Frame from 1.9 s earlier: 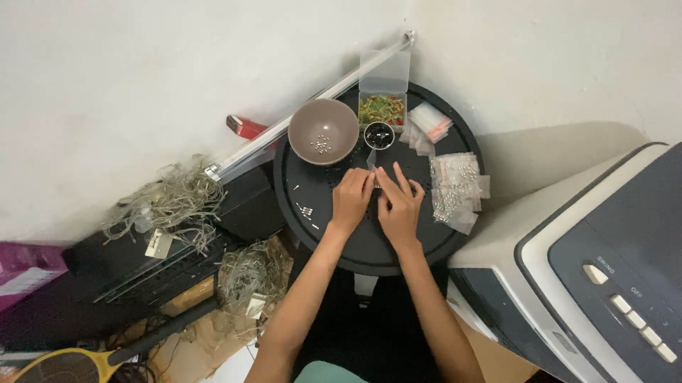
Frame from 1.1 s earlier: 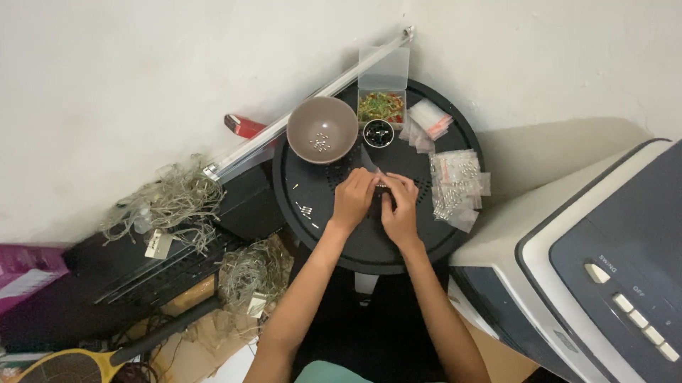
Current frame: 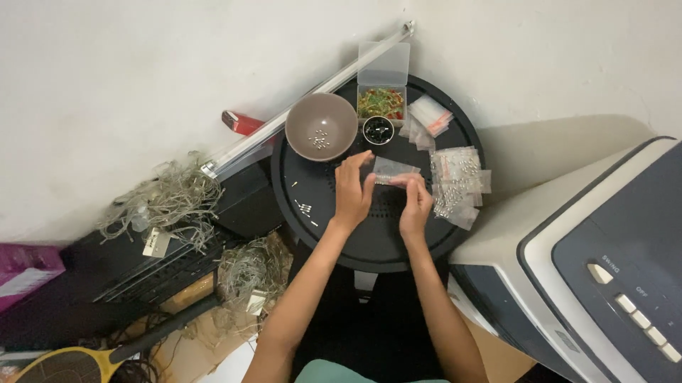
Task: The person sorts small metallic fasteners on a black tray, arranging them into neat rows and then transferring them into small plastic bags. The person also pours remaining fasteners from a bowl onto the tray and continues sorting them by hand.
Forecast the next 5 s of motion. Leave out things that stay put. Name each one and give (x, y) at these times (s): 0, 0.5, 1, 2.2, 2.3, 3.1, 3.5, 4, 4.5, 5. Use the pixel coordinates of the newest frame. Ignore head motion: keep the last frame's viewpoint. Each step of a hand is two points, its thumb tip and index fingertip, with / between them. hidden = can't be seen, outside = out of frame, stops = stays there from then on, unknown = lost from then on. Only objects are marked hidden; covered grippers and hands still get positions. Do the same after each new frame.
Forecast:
small clear plastic zip bag: (395, 171) (391, 171) (392, 182) (362, 175) (362, 175) (375, 189) (364, 180) (364, 179) (364, 179) (374, 195)
left hand: (373, 173)/(371, 152) (379, 176)/(375, 157) (399, 192)/(398, 169) (355, 157)/(374, 151) (353, 157)/(374, 152) (380, 178)/(396, 180) (356, 161)/(379, 158) (358, 160)/(379, 157) (360, 162)/(379, 158) (387, 183)/(402, 185)
right hand: (413, 178)/(391, 182) (408, 177)/(386, 181) (401, 180)/(380, 184) (393, 188)/(397, 179) (393, 188)/(396, 180) (399, 181)/(397, 170) (395, 182)/(393, 175) (391, 186)/(391, 178) (404, 179)/(405, 177) (396, 183)/(393, 177)

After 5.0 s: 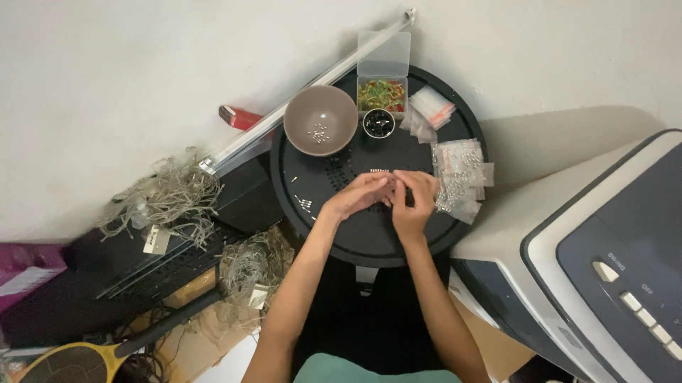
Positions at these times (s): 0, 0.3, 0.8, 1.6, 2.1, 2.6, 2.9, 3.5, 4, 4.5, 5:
small clear plastic zip bag: (375, 190) (368, 181) (357, 172) (361, 172) (368, 176) (365, 177) (366, 178) (366, 179) (362, 173) stops
left hand: (388, 179)/(404, 180) (367, 163)/(390, 165) (349, 154)/(372, 154) (351, 153)/(376, 151) (361, 160)/(383, 158) (364, 161)/(380, 163) (366, 160)/(375, 166) (367, 161)/(384, 164) (349, 153)/(372, 151) stops
right hand: (397, 178)/(394, 172) (407, 174)/(400, 167) (389, 179)/(387, 168) (397, 173)/(396, 170) (388, 157)/(390, 155) (378, 158)/(379, 157) (378, 160)/(380, 159) (385, 160)/(383, 158) (393, 173)/(393, 161) (388, 173)/(381, 161) (389, 173)/(389, 166)

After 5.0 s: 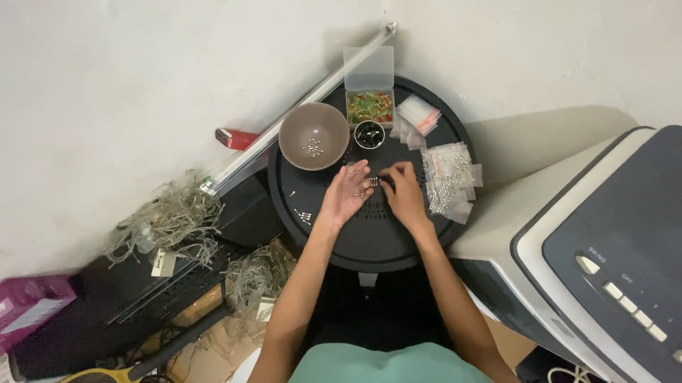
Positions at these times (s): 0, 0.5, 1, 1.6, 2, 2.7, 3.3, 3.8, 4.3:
small clear plastic zip bag: (357, 183) (359, 183) (361, 187) (361, 187) (353, 204) (347, 201) (355, 191) (350, 190) (350, 186)
small metal fastener: hidden hidden (367, 166) (343, 168) (330, 169) (331, 168) (366, 164) hidden hidden
left hand: (344, 166)/(365, 160) (349, 167)/(368, 162) (358, 173)/(372, 172) (355, 169)/(375, 167) (342, 189)/(371, 188) (334, 184)/(363, 179) (344, 172)/(370, 172) (340, 172)/(364, 170) (338, 167)/(365, 164)
right hand: (383, 182)/(382, 175) (388, 173)/(386, 172) (367, 168)/(371, 154) (385, 166)/(385, 155) (342, 172)/(346, 166) (329, 171)/(338, 164) (368, 165)/(369, 162) (374, 160)/(366, 156) (375, 181)/(376, 172)

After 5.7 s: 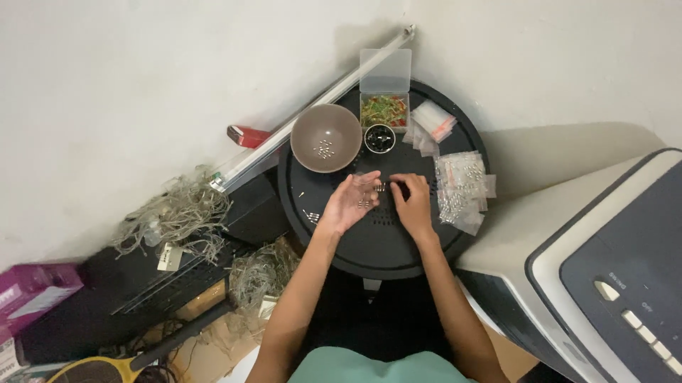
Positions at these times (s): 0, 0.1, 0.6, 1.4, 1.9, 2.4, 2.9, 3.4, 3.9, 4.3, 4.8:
small clear plastic zip bag: (363, 191) (363, 191) (363, 190) (369, 201) (367, 206) (372, 202) (366, 196) stops
left hand: (349, 173)/(378, 174) (348, 173)/(376, 172) (349, 172)/(378, 171) (367, 187)/(388, 184) (369, 194)/(388, 189) (367, 192)/(386, 185) (357, 181)/(375, 175) (358, 180)/(377, 176) (358, 181)/(375, 176) (358, 180)/(375, 175) (368, 182)/(383, 179)
right hand: (393, 181)/(390, 178) (390, 183)/(386, 178) (387, 188)/(387, 182) (389, 185)/(391, 183) (379, 192)/(378, 188) (394, 189)/(388, 188) (384, 199)/(385, 183) (382, 196)/(385, 184) (385, 195)/(385, 186) (388, 195)/(390, 187) (405, 183)/(408, 182)

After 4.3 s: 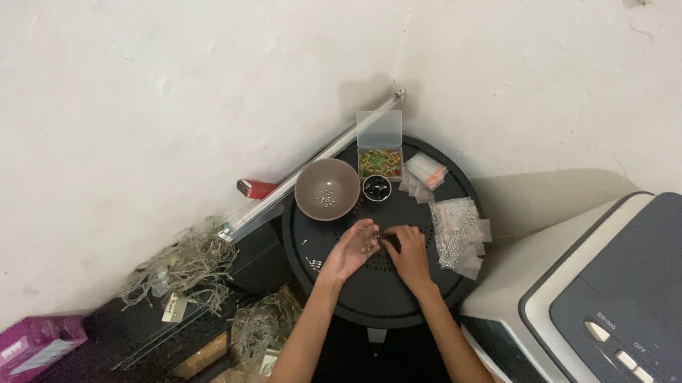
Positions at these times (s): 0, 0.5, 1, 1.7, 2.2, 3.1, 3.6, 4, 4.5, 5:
left hand: (355, 227)/(371, 222) (364, 229)/(378, 225) (370, 235)/(388, 229) (371, 236)/(385, 232) (344, 220)/(363, 213) (346, 222)/(363, 215) (351, 223)/(370, 218) (353, 222)/(372, 217) (355, 223)/(373, 220) (351, 220)/(369, 214)
right hand: (384, 240)/(385, 232) (398, 229)/(401, 227) (373, 237)/(376, 234) (383, 231)/(380, 229) (388, 236)/(387, 225) (378, 239)/(379, 230) (385, 236)/(385, 230) (393, 223)/(393, 221) (377, 219)/(374, 218) (391, 228)/(389, 226)

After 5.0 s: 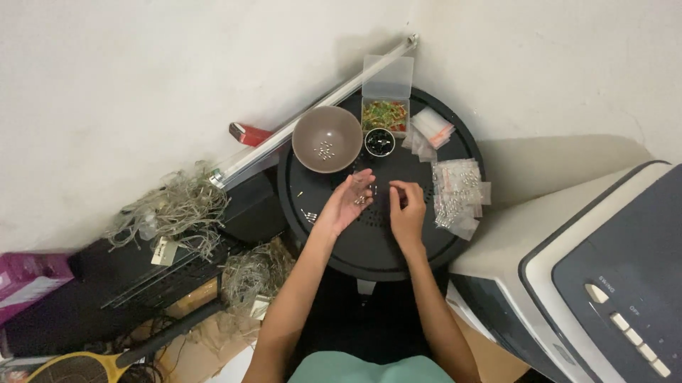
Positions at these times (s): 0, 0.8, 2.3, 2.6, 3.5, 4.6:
small clear plastic zip bag: (360, 190) (360, 189) (361, 192) (363, 194) (365, 198) (356, 216)
left hand: (352, 175)/(370, 171) (350, 175)/(367, 170) (351, 176)/(371, 173) (355, 179)/(374, 177) (361, 184)/(379, 182) (349, 201)/(382, 205)
right hand: (393, 186)/(391, 184) (405, 216)/(403, 204) (377, 193)/(378, 192) (382, 182)/(382, 181) (388, 176)/(383, 171) (335, 181)/(333, 181)

